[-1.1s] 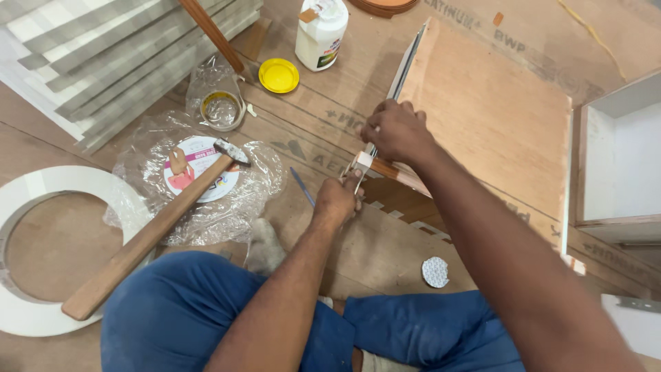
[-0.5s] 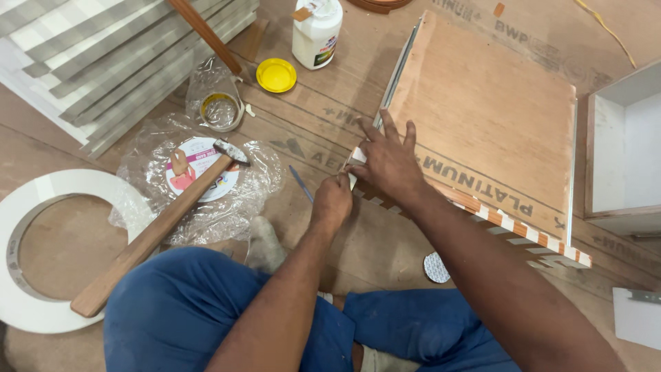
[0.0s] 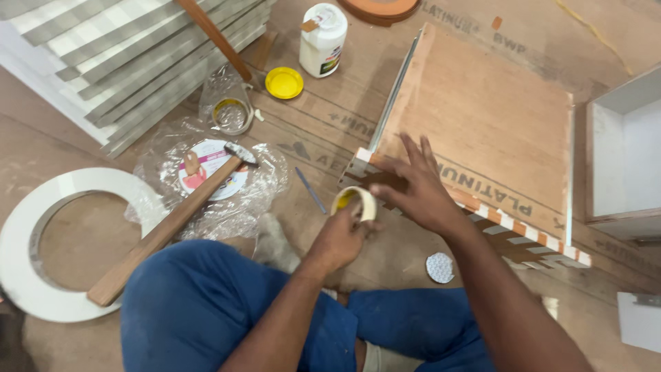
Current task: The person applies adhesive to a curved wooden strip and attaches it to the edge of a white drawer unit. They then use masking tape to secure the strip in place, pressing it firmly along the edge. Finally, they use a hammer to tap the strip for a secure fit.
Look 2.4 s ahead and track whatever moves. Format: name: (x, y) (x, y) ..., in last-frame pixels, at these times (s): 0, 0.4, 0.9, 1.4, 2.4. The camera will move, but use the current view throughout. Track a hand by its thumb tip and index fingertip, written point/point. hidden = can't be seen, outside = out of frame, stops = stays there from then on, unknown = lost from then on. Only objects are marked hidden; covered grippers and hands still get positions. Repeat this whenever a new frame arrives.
roll of cream masking tape: (354, 205) (368, 205) (367, 185) (366, 190) (369, 194)
left hand: (375, 220)/(372, 202) (378, 191)/(381, 204) (375, 182)/(381, 195) stops
right hand: (371, 195)/(376, 162) (391, 152)/(396, 158) (383, 150)/(391, 151) (383, 157)/(388, 155) (370, 178)/(387, 157)

